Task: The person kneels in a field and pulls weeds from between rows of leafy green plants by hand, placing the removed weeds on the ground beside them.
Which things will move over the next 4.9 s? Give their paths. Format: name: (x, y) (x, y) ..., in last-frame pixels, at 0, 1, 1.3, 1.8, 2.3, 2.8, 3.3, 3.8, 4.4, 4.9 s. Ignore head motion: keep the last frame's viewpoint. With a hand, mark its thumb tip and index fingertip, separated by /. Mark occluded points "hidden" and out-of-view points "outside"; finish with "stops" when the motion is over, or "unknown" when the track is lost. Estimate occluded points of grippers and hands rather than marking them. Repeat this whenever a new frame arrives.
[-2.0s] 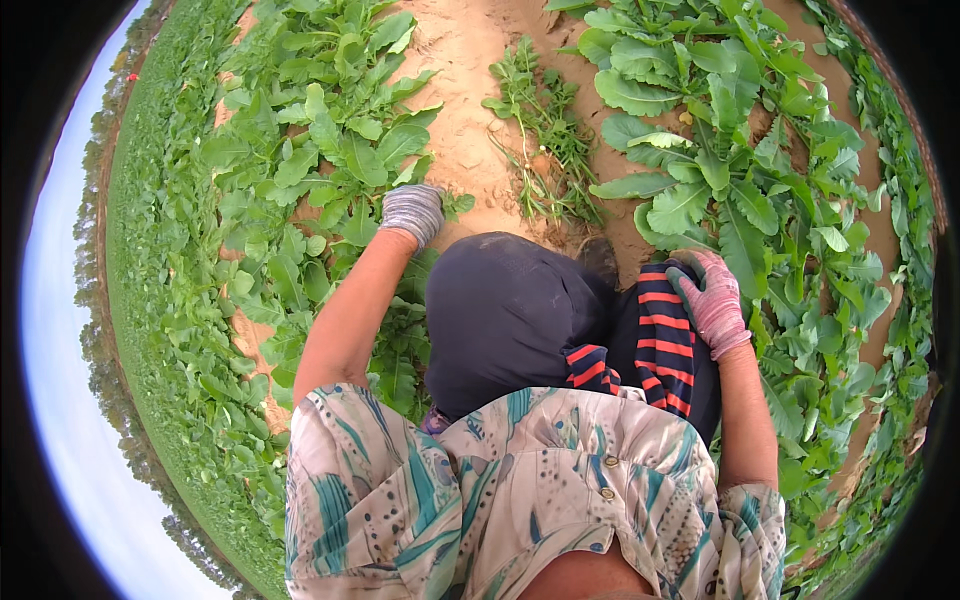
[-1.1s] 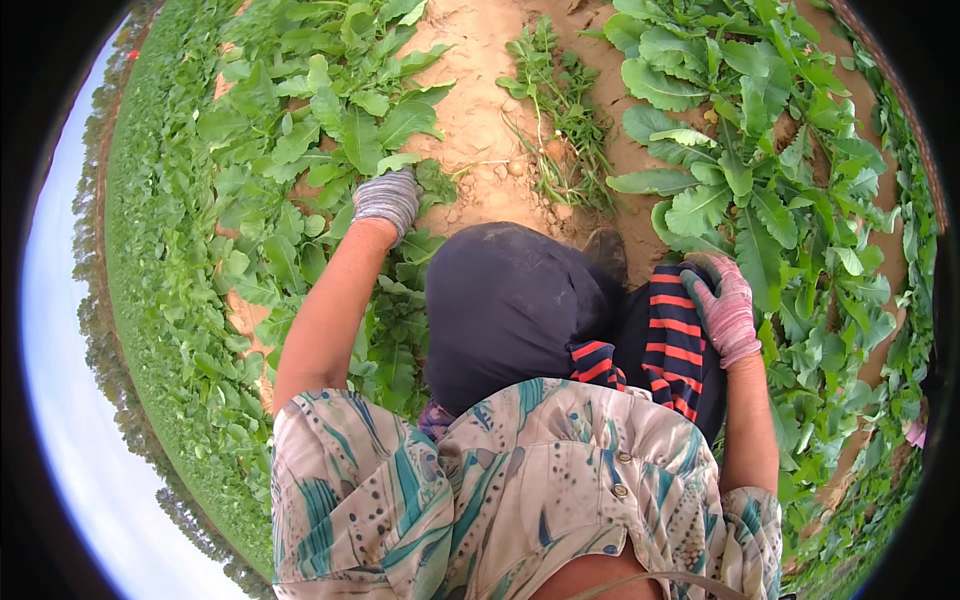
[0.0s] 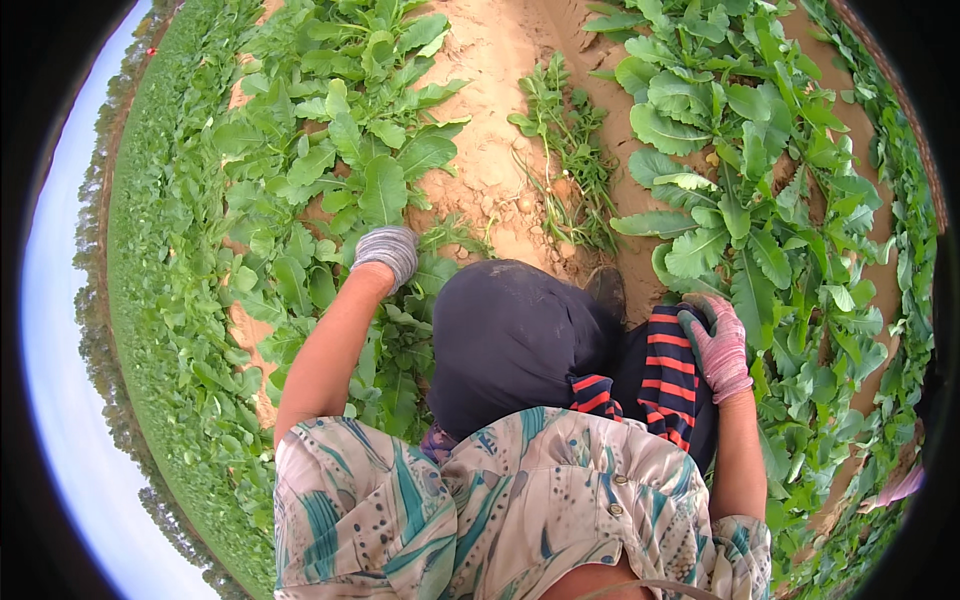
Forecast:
thin green weed sprig: hidden hidden hidden hidden hidden (387, 128) (416, 108) (402, 113) (465, 134) hidden
left hand: (410, 250)/(404, 247) (397, 155)/(383, 154) (401, 140)/(386, 131) (415, 134)/(388, 135) (403, 135)/(387, 133) (398, 123)/(393, 131) (423, 115)/(402, 105) (409, 112)/(393, 109) (468, 150)/(460, 132) (400, 92)/(392, 90)

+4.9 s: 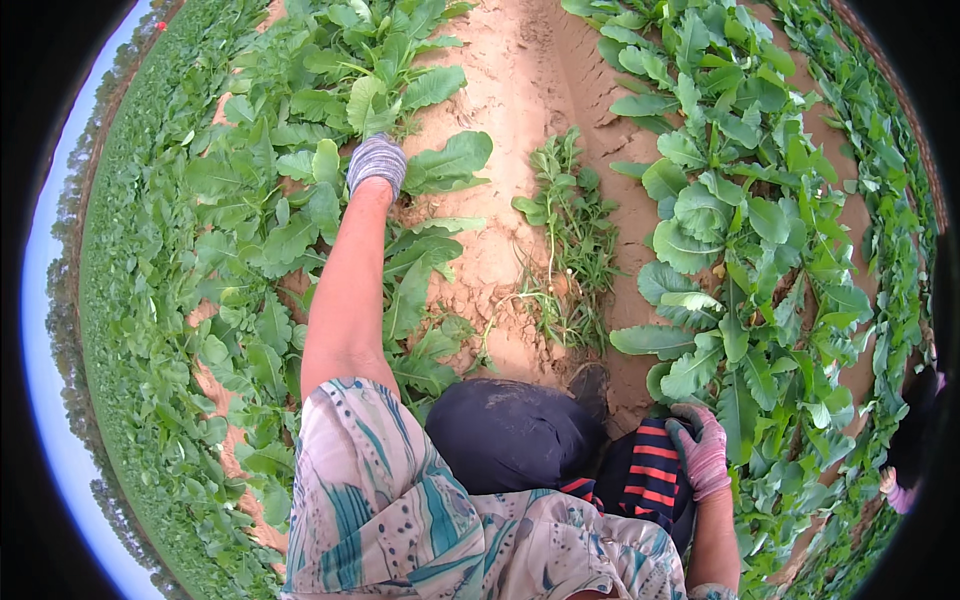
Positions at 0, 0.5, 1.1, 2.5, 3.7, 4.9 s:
grassy weed tuft with a broad leaf: hidden (386, 78) (386, 78) (380, 90) (378, 93) (492, 154)
left hand: (397, 149)/(388, 144) (411, 124)/(390, 130) (427, 136)/(419, 121) (394, 117)/(376, 114) (401, 109)/(388, 117) (460, 190)/(445, 164)
right hand: (671, 427)/(677, 410) (671, 428)/(677, 411) (670, 428)/(677, 411) (673, 426)/(679, 411) (672, 426)/(679, 411) (682, 410)/(686, 398)

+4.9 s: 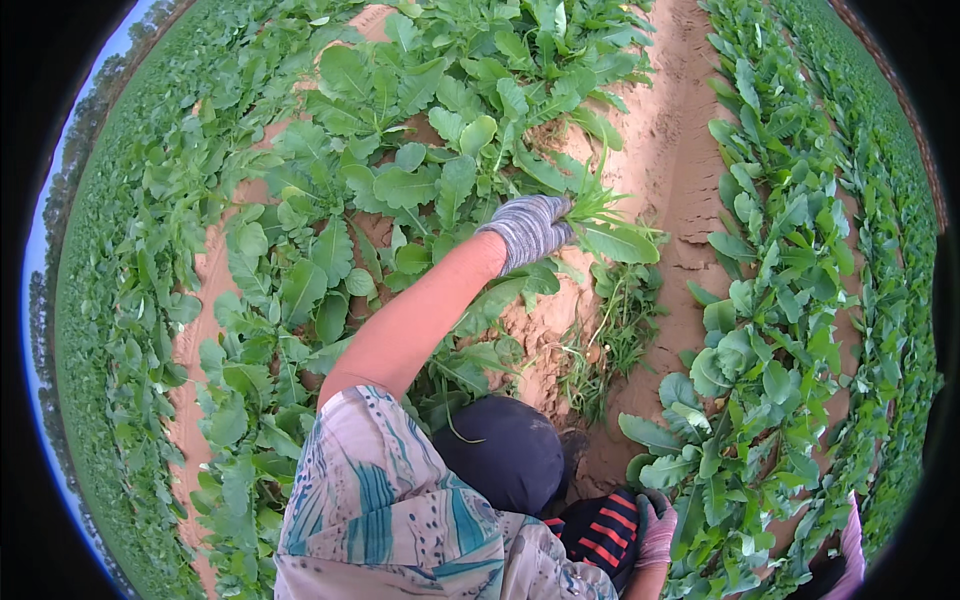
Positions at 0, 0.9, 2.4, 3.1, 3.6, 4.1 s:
grassy weed tuft with a broad leaf: (600, 217) (584, 342) stops
broad-leaved weed: hidden hidden hidden (486, 85) (466, 37) (437, 51)
left hand: (579, 239)/(570, 207) (543, 148)/(544, 124) (496, 126)/(493, 118) (493, 114)/(483, 113) (469, 61)/(467, 56) (451, 75)/(438, 92)

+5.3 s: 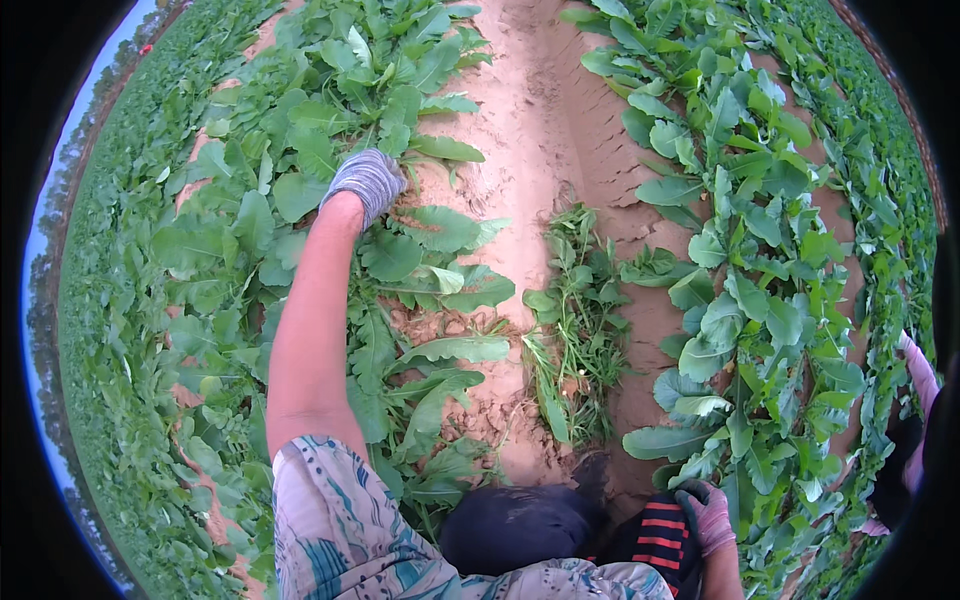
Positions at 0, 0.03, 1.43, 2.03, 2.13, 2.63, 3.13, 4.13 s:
long-bladed grass weed: hidden hidden (374, 128) (368, 131) (418, 135) hidden hidden hidden
left hand: (410, 169)/(395, 164) (404, 183)/(389, 178) (400, 148)/(377, 142) (401, 139)/(399, 145) (450, 147)/(441, 140) (324, 176)/(305, 161) (323, 143)/(319, 149) (314, 116)/(324, 113)

